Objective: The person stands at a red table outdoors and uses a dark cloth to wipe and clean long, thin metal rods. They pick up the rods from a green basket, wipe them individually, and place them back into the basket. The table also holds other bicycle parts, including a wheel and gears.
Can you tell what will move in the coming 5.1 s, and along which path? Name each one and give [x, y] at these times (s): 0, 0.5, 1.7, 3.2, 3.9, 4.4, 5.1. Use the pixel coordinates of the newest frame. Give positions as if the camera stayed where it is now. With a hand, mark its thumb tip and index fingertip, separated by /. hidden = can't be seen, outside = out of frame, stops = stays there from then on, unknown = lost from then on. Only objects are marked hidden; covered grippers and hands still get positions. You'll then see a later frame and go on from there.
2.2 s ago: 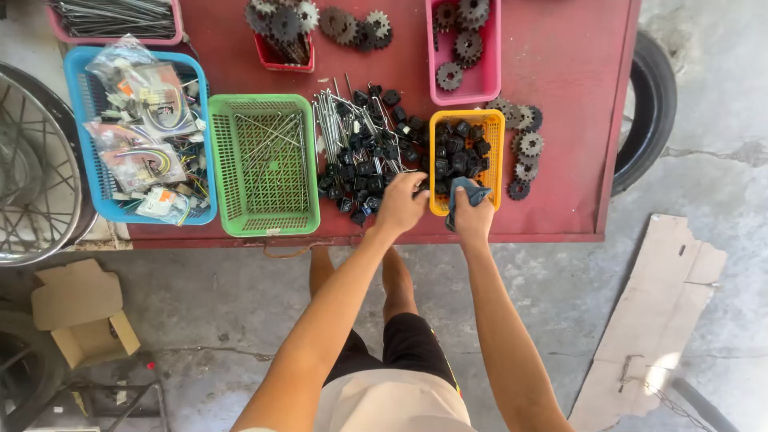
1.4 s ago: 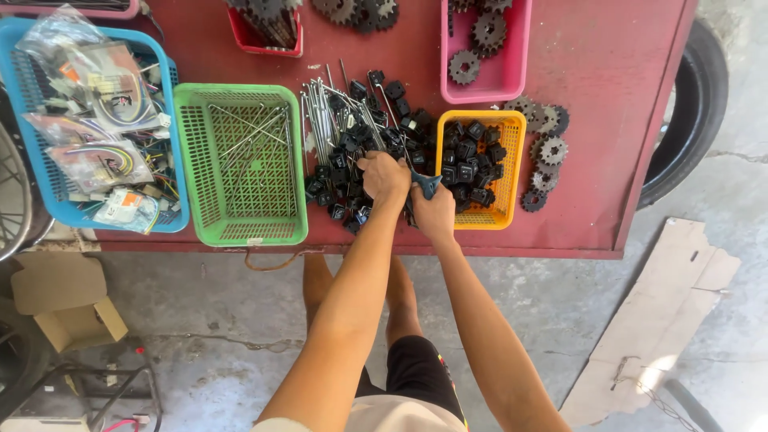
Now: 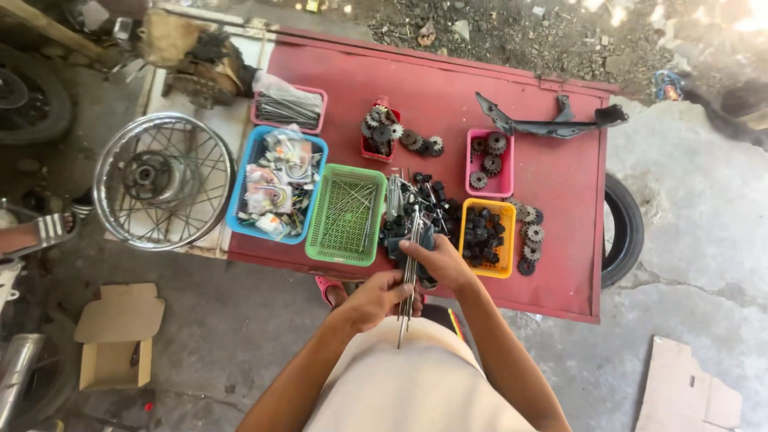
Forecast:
dark blue cloth: [410, 250] [381, 219] [395, 217] [350, 215] [379, 196] [369, 169] [403, 168]
bundle of thin metal rods: [410, 276] [349, 232] [371, 191] [322, 173] [345, 187] [332, 191] [364, 189]
thin metal rod: hidden hidden [401, 174] [374, 151] [388, 163] [349, 193] [383, 192]
left hand: [411, 286]/[418, 285] [355, 245]/[364, 250] [382, 220]/[387, 226] [346, 203]/[346, 208] [367, 225]/[368, 223] [332, 222]/[336, 233] [365, 221]/[366, 232]
right hand: [397, 246]/[408, 261] [399, 196]/[385, 224] [396, 205]/[389, 210] [350, 199]/[344, 203] [386, 174]/[377, 178] [380, 150]/[372, 155] [407, 149]/[400, 159]

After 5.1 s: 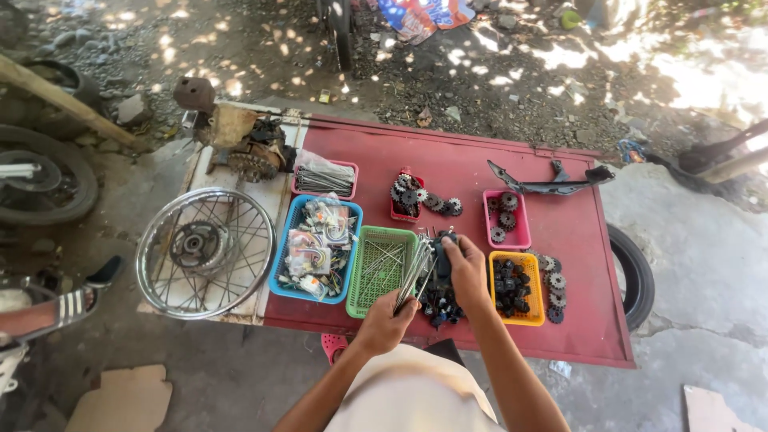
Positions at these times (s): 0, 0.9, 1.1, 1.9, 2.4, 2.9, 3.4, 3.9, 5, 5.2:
dark blue cloth: [443, 254] [437, 253] [394, 284] [393, 289] [454, 258] [418, 291] [394, 278] [383, 278] [432, 258] [412, 259]
bundle of thin metal rods: [413, 275] [407, 274] [375, 259] [372, 252] [420, 285] [381, 277] [328, 245] [375, 252] [380, 252] [359, 244]
thin metal rod: [427, 276] [425, 279] [411, 245] [414, 242] [444, 283] [422, 256] [376, 270] hidden hidden hidden
thin metal rod: hidden hidden hidden hidden hidden hidden hidden [388, 250] [461, 218] [442, 214]
left hand: [415, 303]/[417, 313] [418, 308]/[417, 310] [392, 293]/[387, 295] [388, 284]/[384, 287] [435, 315]/[439, 320] [392, 291]/[402, 303] [326, 268]/[336, 276] [372, 273]/[376, 283] [386, 273]/[393, 277] [365, 267]/[370, 268]
right hand: [445, 238]/[439, 247] [444, 239]/[436, 242] [398, 272]/[393, 273] [395, 271]/[391, 280] [462, 241]/[455, 249] [418, 276]/[413, 286] [393, 265]/[395, 273] [381, 263]/[380, 267] [440, 245]/[435, 252] [422, 240]/[415, 247]

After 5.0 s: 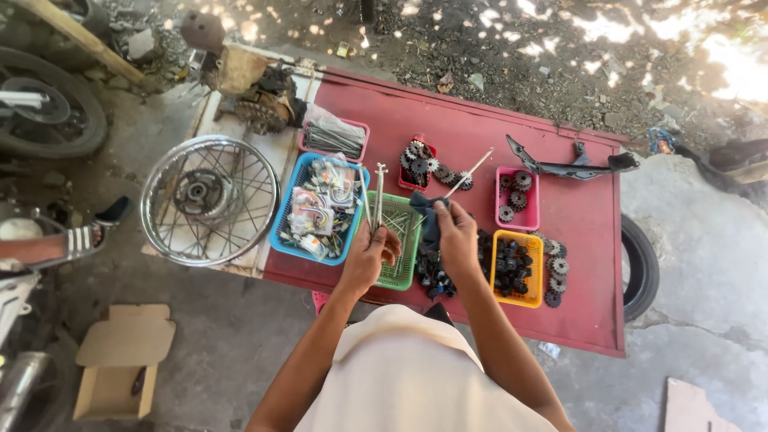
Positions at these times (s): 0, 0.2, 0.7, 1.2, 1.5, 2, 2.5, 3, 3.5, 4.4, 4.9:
dark blue cloth: [428, 217] [409, 216] [377, 234] [424, 210] [427, 251] [398, 238] [385, 235] [409, 216] [431, 239] [398, 225] [414, 214]
bundle of thin metal rods: [377, 206] [355, 196] [366, 204] [393, 214] [404, 221] [380, 207] [350, 204] [382, 203] [409, 223] [370, 218] [375, 228]
thin metal rod: [463, 179] [444, 173] [419, 190] [444, 182] [442, 187] [414, 180] [402, 202] hidden hidden hidden hidden
thin metal rod: hidden hidden hidden hidden hidden hidden hidden hidden [436, 217] [390, 229] [394, 237]
left hand: [381, 228]/[387, 233] [360, 220]/[364, 221] [374, 232]/[374, 240] [402, 243]/[405, 250] [413, 245]/[421, 254] [395, 235]/[394, 243] [355, 226]/[356, 235] [376, 225]/[388, 234] [407, 245]/[422, 255] [366, 243]/[372, 251] [375, 253]/[382, 265]
right hand: [439, 204]/[432, 211] [420, 198]/[412, 205] [383, 220]/[375, 226] [437, 189]/[426, 201] [422, 231]/[419, 239] [398, 222]/[396, 232] [387, 219]/[385, 226] [427, 199]/[409, 207] [429, 228]/[426, 233] [398, 217]/[393, 224] [423, 203]/[416, 210]

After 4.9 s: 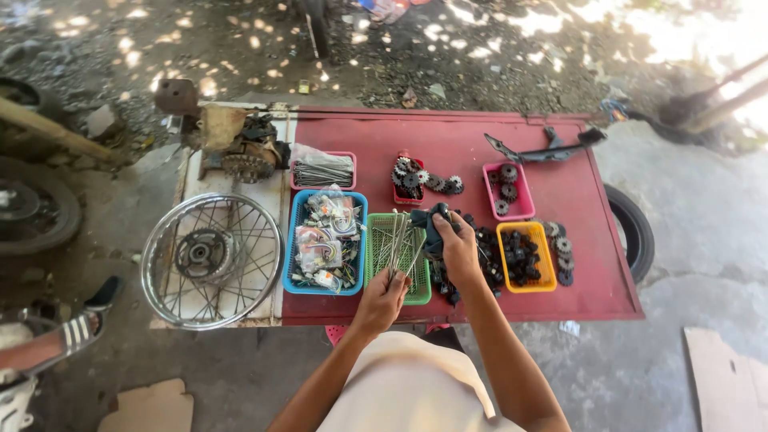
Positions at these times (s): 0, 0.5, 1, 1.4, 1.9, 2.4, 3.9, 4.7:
dark blue cloth: [432, 228] [445, 267] [455, 237] [400, 266] [406, 256] [442, 223] [412, 226] [464, 218]
bundle of thin metal rods: [396, 250] [411, 253] [417, 261] [375, 250] [376, 254] [400, 242] [380, 249] [428, 248]
thin metal rod: [418, 254] [452, 232] [445, 268] [412, 235] [412, 242] [431, 249] [402, 258] [456, 254]
left hand: [402, 274]/[411, 283] [435, 271]/[442, 276] [435, 286]/[439, 285] [394, 277]/[397, 278] [399, 287]/[397, 287] [423, 266]/[427, 267] [394, 279]/[397, 277] [450, 273]/[451, 272]
right hand: [438, 216]/[433, 224] [437, 259]/[438, 263] [455, 229]/[453, 238] [393, 260]/[397, 267] [407, 244]/[404, 252] [441, 213]/[441, 221] [415, 218]/[413, 225] [466, 211]/[465, 219]

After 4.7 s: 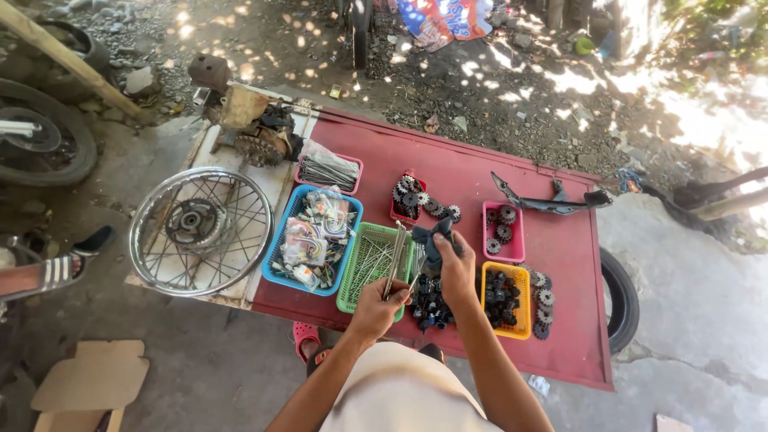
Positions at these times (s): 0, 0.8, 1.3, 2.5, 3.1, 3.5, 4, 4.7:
dark blue cloth: [433, 241] [369, 266] [375, 264] [428, 254] [378, 248] [409, 259] [390, 265] [413, 292]
bundle of thin metal rods: [394, 262] [328, 245] [327, 243] [405, 258] [356, 241] [358, 263] [370, 253] [390, 273]
thin metal rod: [418, 274] [378, 246] [355, 283] hidden hidden hidden hidden hidden
thin metal rod: hidden hidden hidden hidden [392, 226] [375, 275] [417, 240] [433, 249]
left hand: [408, 292]/[410, 290] [331, 261]/[342, 274] [320, 261]/[331, 274] [405, 275]/[411, 296] [354, 261]/[350, 283] [351, 285]/[351, 299] [372, 276]/[376, 283] [405, 306]/[404, 300]
right hand: [437, 234]/[434, 242] [369, 261]/[368, 269] [373, 262]/[372, 267] [425, 246]/[424, 252] [377, 236]/[375, 234] [420, 249]/[411, 254] [387, 252]/[384, 258] [407, 281]/[404, 287]

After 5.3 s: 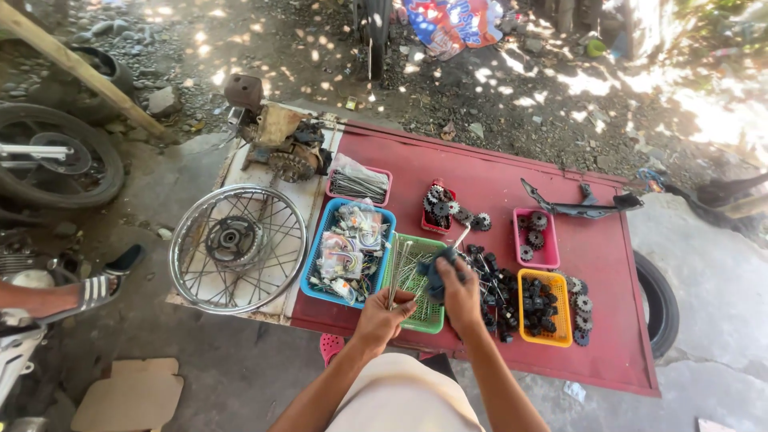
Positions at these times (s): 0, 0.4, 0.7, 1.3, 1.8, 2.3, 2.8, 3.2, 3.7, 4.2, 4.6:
dark blue cloth: [439, 271] [437, 267] [448, 261] [496, 244] [457, 284] [421, 270] [421, 273] [481, 241] [473, 287] [485, 247] [418, 291]
bundle of thin metal rods: [398, 272] [397, 275] [399, 266] [442, 279] [424, 271] [404, 247] [399, 260] [414, 261] [456, 269] [422, 272] [409, 273]
thin metal rod: [448, 256] [433, 273] [437, 271] [471, 280] [469, 244] [445, 229] [455, 237] [448, 265] [493, 238] [455, 274] [445, 244]
left hand: [415, 304]/[414, 300] [400, 301]/[405, 301] [409, 303]/[410, 299] [450, 307]/[455, 303] [448, 301]/[443, 298] [397, 271]/[405, 282] [405, 282]/[409, 292] [433, 293]/[425, 291] [460, 294]/[462, 301] [434, 305]/[429, 304] [407, 295]/[409, 307]
right hand: [438, 257]/[430, 261] [441, 254]/[434, 259] [453, 246]/[445, 252] [497, 227]/[491, 236] [453, 271]/[453, 286] [418, 256]/[411, 273] [425, 255]/[416, 268] [484, 227]/[475, 236] [464, 277]/[463, 287] [492, 233]/[484, 242] [410, 277]/[406, 290]

